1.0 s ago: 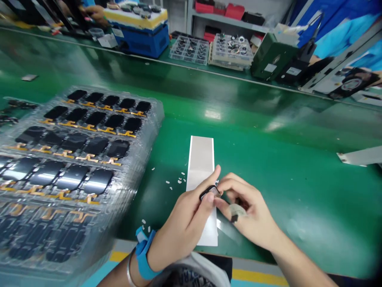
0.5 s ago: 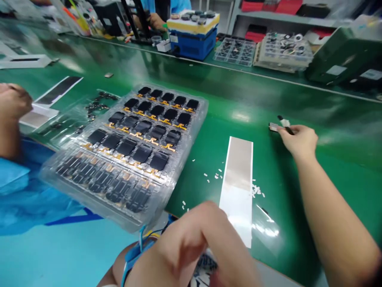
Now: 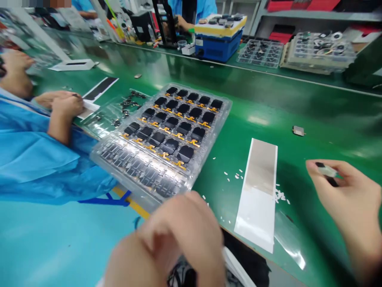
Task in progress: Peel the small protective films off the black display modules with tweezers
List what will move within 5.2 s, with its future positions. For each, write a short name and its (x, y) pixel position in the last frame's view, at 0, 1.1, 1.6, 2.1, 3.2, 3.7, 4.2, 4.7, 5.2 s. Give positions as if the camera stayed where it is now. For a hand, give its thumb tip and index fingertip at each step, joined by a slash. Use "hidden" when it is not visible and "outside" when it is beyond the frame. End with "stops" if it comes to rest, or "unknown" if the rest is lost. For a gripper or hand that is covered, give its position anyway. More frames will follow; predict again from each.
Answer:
black tweezers with taped handle: (327, 174) (313, 184) hidden hidden (280, 223) (312, 195) (312, 199) (317, 214) (359, 192)
black display module: (132, 129) (132, 129) (132, 130) (192, 200) (257, 194) (256, 197) stops
right hand: (308, 169)/(310, 163) (298, 178)/(297, 172) unknown

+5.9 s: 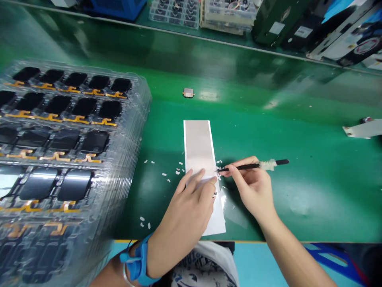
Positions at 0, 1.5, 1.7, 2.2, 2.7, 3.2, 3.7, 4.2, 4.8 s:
black tweezers with taped handle: (253, 166) (250, 160) (247, 163) (271, 185) (258, 191) (257, 190) (274, 194) (287, 200) (292, 208)
black display module: (214, 194) (200, 183) (200, 184) (197, 186) (201, 191) (201, 190) (192, 188) (197, 189) (223, 207)
left hand: (210, 194)/(215, 196) (201, 185)/(207, 179) (201, 186)/(207, 181) (201, 182)/(199, 182) (204, 185)/(207, 189) (204, 184)/(207, 188) (195, 181)/(196, 184) (202, 184)/(197, 185) (223, 208)/(227, 204)
right hand: (228, 165)/(229, 169) (227, 162)/(234, 162) (224, 164)/(229, 165) (244, 180)/(253, 181) (231, 186)/(241, 187) (231, 185)/(241, 187) (249, 187)/(257, 190) (264, 189)/(270, 192) (256, 196)/(260, 196)

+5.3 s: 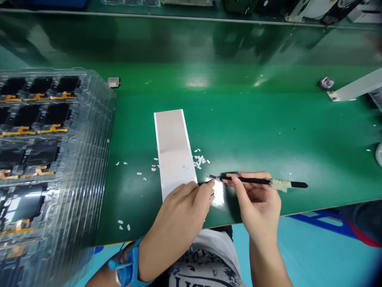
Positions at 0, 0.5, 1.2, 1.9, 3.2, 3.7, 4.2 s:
black tweezers with taped handle: (264, 182) (272, 185) (278, 225) (259, 214) (256, 217) (255, 216) (258, 216)
black display module: (208, 190) (206, 191) (192, 188) (196, 179) stops
left hand: (206, 196)/(215, 190) (207, 196)/(214, 190) (202, 191)/(211, 175) (192, 189)/(201, 158) (189, 188)/(198, 157) (191, 188)/(199, 157) (188, 186)/(201, 158)
right hand: (232, 178)/(236, 177) (241, 178)/(249, 180) (228, 205)/(247, 214) (215, 197)/(228, 202) (213, 198)/(225, 203) (214, 198)/(224, 204) (216, 198)/(228, 203)

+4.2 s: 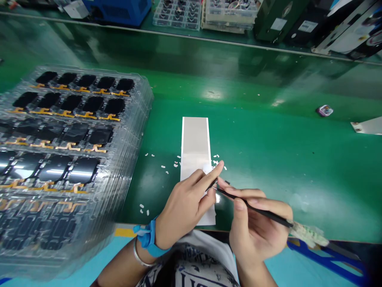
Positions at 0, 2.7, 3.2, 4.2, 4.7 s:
black tweezers with taped handle: (281, 220) hidden (242, 197) (215, 198) (238, 159)
black display module: (211, 184) (210, 75) stops
black display module: (5, 163) (6, 165) (199, 181) (196, 177) (195, 179)
left hand: (209, 186)/(224, 163) outside (204, 178)/(207, 179) (203, 176)/(206, 181) (200, 175)/(198, 178)

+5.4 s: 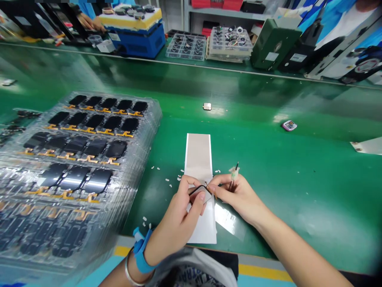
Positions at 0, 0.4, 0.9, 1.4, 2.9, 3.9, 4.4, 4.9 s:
black tweezers with taped handle: (233, 178) (233, 187) (229, 172) (233, 169) (257, 205) (294, 215) (281, 216) (277, 214)
black display module: (199, 193) (196, 192) (197, 191) (195, 200) (199, 196) (208, 199) (228, 219) (229, 220)
left hand: (202, 191)/(200, 194) (200, 190)/(200, 192) (199, 191)/(198, 193) (196, 203)/(202, 199) (197, 188)/(201, 193) (212, 199)/(210, 198) (223, 223)/(233, 217) (220, 224)/(233, 214)
right hand: (207, 187)/(208, 197) (204, 188)/(206, 196) (217, 175)/(213, 185) (215, 169)/(217, 173) (235, 196)/(242, 199) (261, 202)/(274, 205) (246, 205)/(241, 205) (245, 204)/(245, 204)

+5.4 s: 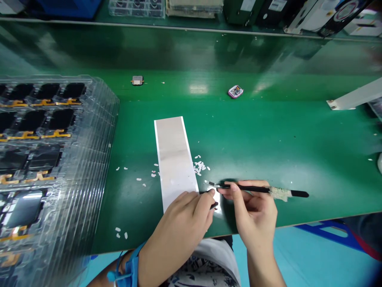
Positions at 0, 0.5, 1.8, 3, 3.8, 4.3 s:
black tweezers with taped handle: (263, 190) (262, 191) (267, 237) (259, 220) (258, 223) (284, 213)
black display module: (213, 204) (213, 204) (189, 191) (187, 186) (187, 186) (188, 189)
left hand: (208, 207)/(217, 202) (207, 206)/(217, 204) (190, 191)/(199, 162) (190, 193)/(196, 159) (189, 193)/(195, 160) (190, 192)/(199, 163)
right hand: (230, 185)/(234, 184) (230, 185)/(230, 187) (218, 208)/(234, 219) (216, 198)/(227, 206) (212, 200)/(222, 208) (240, 190)/(233, 193)

